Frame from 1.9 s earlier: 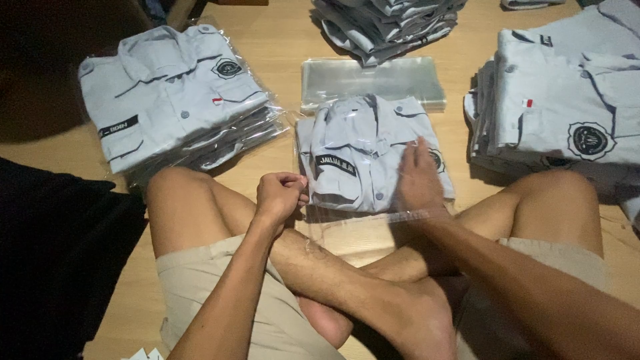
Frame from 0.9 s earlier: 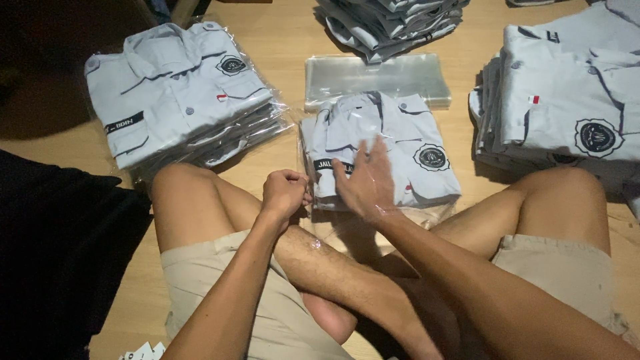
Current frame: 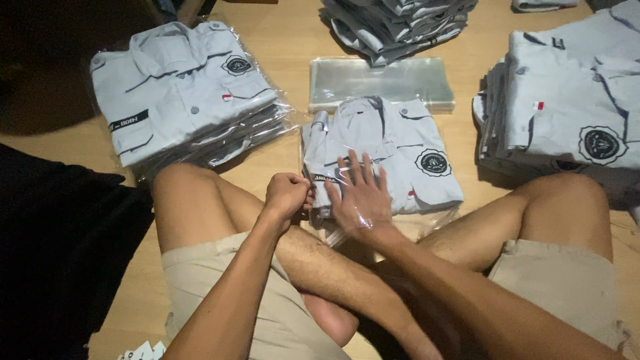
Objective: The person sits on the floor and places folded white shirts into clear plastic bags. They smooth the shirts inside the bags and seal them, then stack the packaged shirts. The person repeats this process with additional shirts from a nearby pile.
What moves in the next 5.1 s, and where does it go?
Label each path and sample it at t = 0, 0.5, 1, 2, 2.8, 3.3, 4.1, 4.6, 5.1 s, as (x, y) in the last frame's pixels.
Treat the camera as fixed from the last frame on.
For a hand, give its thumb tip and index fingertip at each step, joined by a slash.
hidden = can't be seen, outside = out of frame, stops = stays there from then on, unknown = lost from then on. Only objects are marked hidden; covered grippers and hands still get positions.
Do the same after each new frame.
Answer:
folded white uniform shirt: (381, 157) (382, 158) (383, 157) (375, 154) (377, 151) (375, 153) (371, 147) (367, 142) (371, 148)
clear plastic bag: (380, 170) (381, 171) (382, 169) (377, 163) (378, 163) (377, 165) (373, 161) (369, 157) (372, 162)
left hand: (308, 186)/(310, 186) (312, 192)/(313, 192) (302, 191)/(310, 193) (312, 181)/(314, 184) (310, 186)/(314, 189) (310, 186)/(313, 188) (304, 174)/(311, 189) (318, 171)/(303, 181) (326, 183)/(314, 192)
right hand: (325, 179)/(338, 161) (329, 192)/(358, 173) (320, 204)/(335, 176) (317, 144)/(316, 116) (301, 145)/(302, 127) (343, 144)/(359, 126) (323, 182)/(348, 147) (324, 165)/(353, 140) (371, 177)/(399, 147)

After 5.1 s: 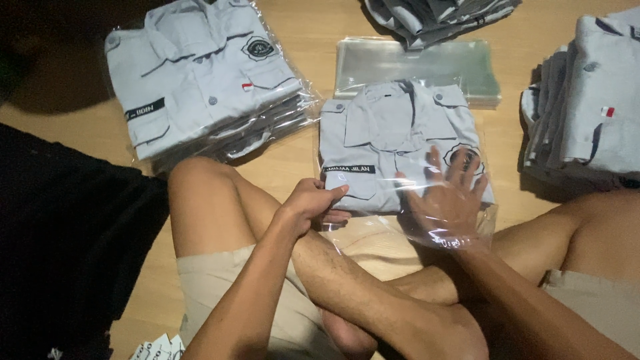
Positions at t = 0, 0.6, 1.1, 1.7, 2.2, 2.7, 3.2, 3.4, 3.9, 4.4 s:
left hand: (350, 186)/(336, 191) (348, 178)/(333, 187) (326, 171)/(329, 184) (331, 162)/(332, 179) (332, 161)/(324, 178) (336, 160)/(326, 180) (341, 169)/(339, 185) (339, 177)/(334, 186) (349, 180)/(338, 177) (367, 178)/(330, 157)
right hand: (400, 181)/(435, 149) (364, 197)/(365, 168) (325, 200)/(324, 175) (324, 199)/(330, 168) (319, 201)/(326, 178) (321, 200)/(329, 169) (339, 186)/(367, 157) (387, 171)/(428, 152) (429, 232)/(424, 270) (405, 179)/(425, 151)

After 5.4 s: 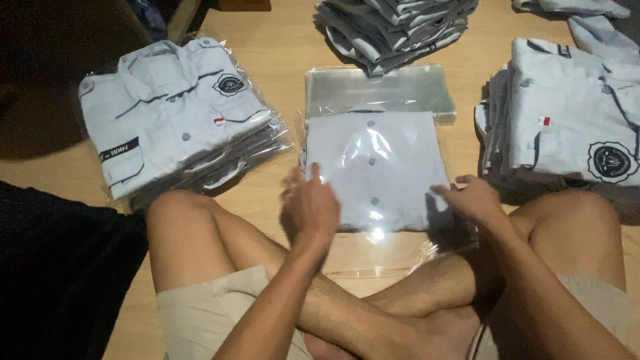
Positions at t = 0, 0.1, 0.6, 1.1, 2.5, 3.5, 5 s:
folded white uniform shirt: (375, 171) (371, 169) (371, 178) (369, 173) (369, 175) (373, 180) (371, 140)
clear plastic bag: (375, 185) (371, 184) (371, 192) (369, 187) (370, 190) (375, 196) (371, 154)
left hand: (327, 187)/(314, 164) (318, 195)/(299, 173) (332, 159)/(316, 134) (358, 141)/(354, 121) (360, 190)/(340, 168) (318, 230)/(300, 223) (316, 177)/(304, 181)
right hand: (441, 184)/(461, 178) (428, 191)/(453, 172) (387, 156)/(400, 135) (362, 149)/(370, 125) (376, 191)/(394, 167) (380, 229)/(393, 197) (431, 178)/(466, 166)

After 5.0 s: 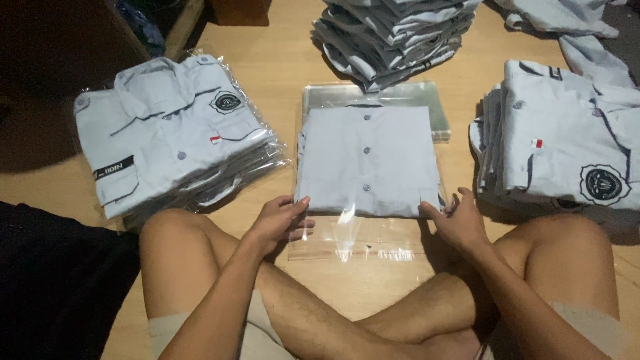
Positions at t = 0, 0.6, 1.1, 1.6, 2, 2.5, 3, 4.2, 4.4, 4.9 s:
left hand: (313, 197)/(301, 199) (309, 225)/(296, 213) (297, 241)/(293, 217) (298, 238)/(294, 220) (298, 238)/(292, 218) (297, 241)/(298, 226) (296, 244)/(295, 223) (303, 247)/(294, 218) (298, 249)/(292, 215) (290, 263)/(281, 216)
right hand: (426, 201)/(461, 189) (377, 236)/(373, 219) (296, 245)/(295, 238) (300, 253)/(294, 243) (299, 258)/(298, 252) (298, 259)/(296, 251) (300, 256)/(300, 249) (301, 259)/(299, 247) (299, 260)/(297, 256) (374, 249)/(371, 244)

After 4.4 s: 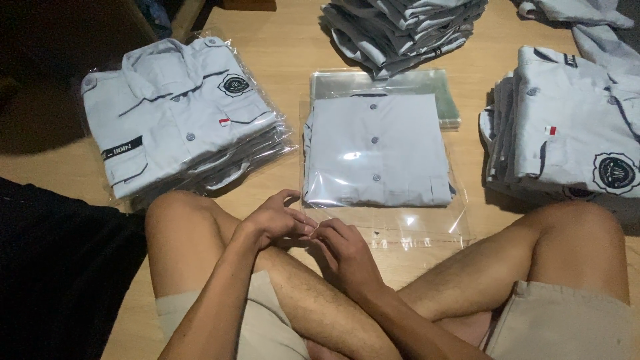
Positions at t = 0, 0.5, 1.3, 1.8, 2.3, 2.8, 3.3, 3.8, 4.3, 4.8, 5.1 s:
thin adhesive backing strip: hidden (374, 242) (432, 232) (441, 238) (437, 228) (489, 206) (482, 198) (482, 209) (465, 207) (469, 200) hidden
left hand: (309, 231)/(302, 198) (300, 245)/(290, 199) (307, 253)/(291, 193) (351, 221)/(357, 204) (400, 275)/(414, 231) (397, 279)/(407, 241) (394, 281)/(408, 242) (356, 260)/(395, 241) (360, 250)/(377, 245) (379, 237)/(383, 226) (378, 217)/(379, 213)
right hand: (312, 240)/(309, 236) (386, 232)/(383, 227) (438, 219)/(440, 226) (433, 234)/(449, 239) (431, 233)/(441, 234) (510, 174)/(518, 180) (479, 193)/(485, 196) (491, 212)/(495, 200) (475, 205)/(465, 198) (462, 224)/(456, 198) (439, 241)/(452, 225)

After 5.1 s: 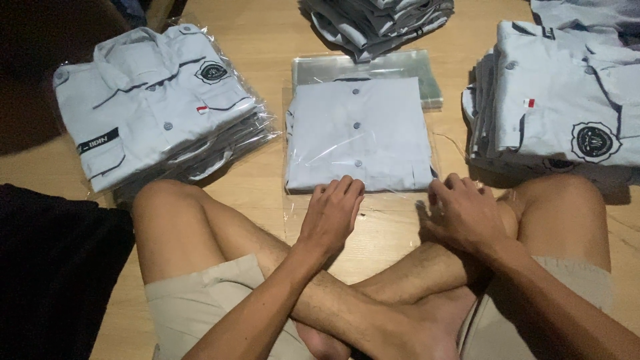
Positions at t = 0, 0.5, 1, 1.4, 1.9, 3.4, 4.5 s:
left hand: (360, 197)/(361, 194) (342, 213)/(360, 187) (291, 222)/(298, 208) (279, 219)/(292, 204) (271, 213)/(283, 214) (283, 214)/(286, 217) (290, 164)/(285, 166)
right hand: (422, 218)/(434, 201) (450, 203)/(453, 192) (444, 212)/(448, 203) (461, 210)/(463, 201) (468, 211)/(462, 204) (455, 207)/(453, 207) (452, 162)/(452, 160)

